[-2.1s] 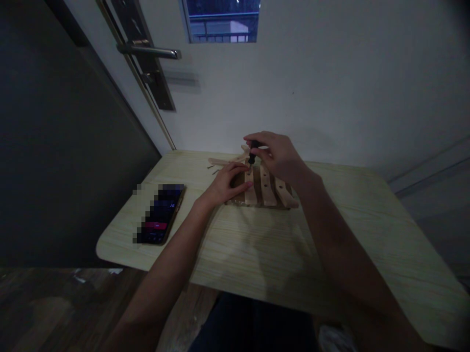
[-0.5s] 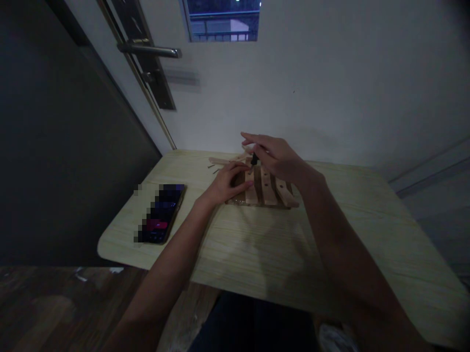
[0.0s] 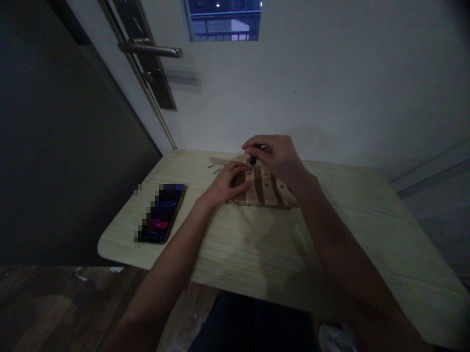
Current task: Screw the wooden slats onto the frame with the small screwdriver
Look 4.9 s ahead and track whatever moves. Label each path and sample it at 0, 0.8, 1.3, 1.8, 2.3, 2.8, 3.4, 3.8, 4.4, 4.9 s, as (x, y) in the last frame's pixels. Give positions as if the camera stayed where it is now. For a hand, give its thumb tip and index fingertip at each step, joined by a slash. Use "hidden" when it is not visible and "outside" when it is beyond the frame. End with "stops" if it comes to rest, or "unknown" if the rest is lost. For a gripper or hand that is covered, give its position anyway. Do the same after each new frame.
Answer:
right hand: (243, 149)/(243, 154) (245, 150)/(245, 152) (246, 153)/(238, 148) (250, 150)/(238, 141) (243, 153)/(248, 146) (246, 157)/(244, 148) (249, 147)/(245, 141) (246, 148)/(251, 148) (242, 152)/(254, 151) (249, 147)/(241, 144)

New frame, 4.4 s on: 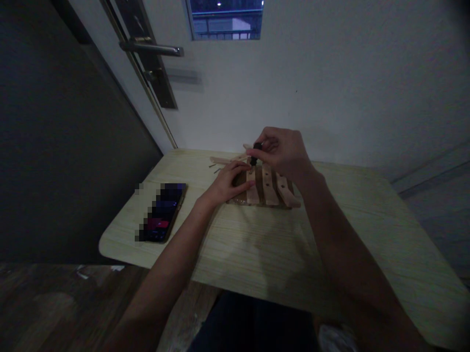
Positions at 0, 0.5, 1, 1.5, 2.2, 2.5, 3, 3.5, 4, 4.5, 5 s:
right hand: (243, 151)/(255, 151) (250, 147)/(242, 144) (252, 149)/(250, 148) (245, 153)/(257, 151) (250, 152)/(254, 147) (248, 150)/(248, 145) (250, 150)/(249, 145) (247, 153)/(251, 149) (253, 152)/(244, 143) (248, 156)/(250, 151) (249, 156)/(254, 149)

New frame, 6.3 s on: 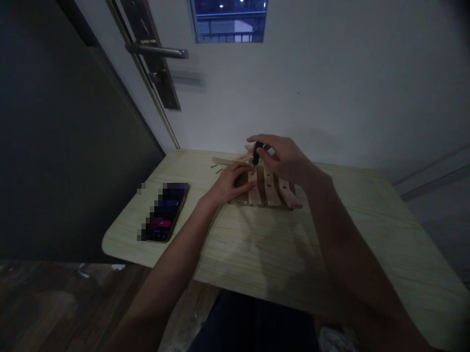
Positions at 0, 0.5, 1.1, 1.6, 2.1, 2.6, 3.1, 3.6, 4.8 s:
right hand: (257, 150)/(245, 144) (252, 153)/(251, 148) (252, 153)/(257, 145) (251, 154)/(258, 150) (254, 155)/(248, 149) (249, 154)/(255, 147) (255, 154)/(254, 149) (256, 152)/(247, 141) (249, 152)/(254, 151)

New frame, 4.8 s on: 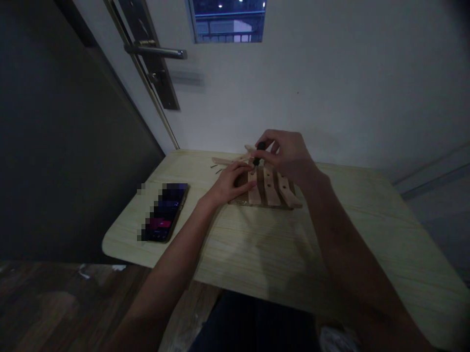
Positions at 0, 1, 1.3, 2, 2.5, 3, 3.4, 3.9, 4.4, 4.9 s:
right hand: (248, 152)/(254, 151) (258, 151)/(248, 147) (251, 155)/(258, 150) (254, 150)/(257, 147) (251, 151)/(256, 147) (254, 153)/(259, 149) (256, 153)/(252, 147) (252, 153)/(260, 150) (256, 153)/(258, 148) (253, 150)/(250, 144)

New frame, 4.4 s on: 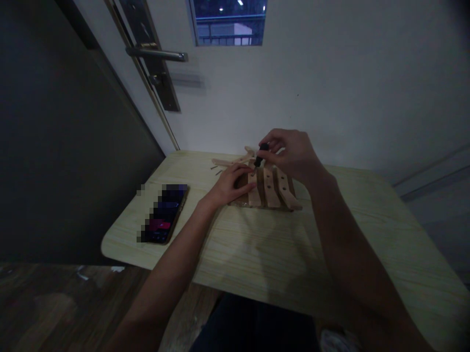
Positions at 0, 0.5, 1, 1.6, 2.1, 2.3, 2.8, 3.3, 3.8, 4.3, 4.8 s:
right hand: (257, 155)/(258, 150) (253, 151)/(250, 145) (247, 154)/(253, 152) (246, 153)/(249, 147) (251, 156)/(251, 147) (253, 155)/(255, 145) (254, 154)/(252, 146) (253, 151)/(249, 150) (248, 159)/(249, 152) (250, 153)/(244, 146) (254, 147)/(250, 147)

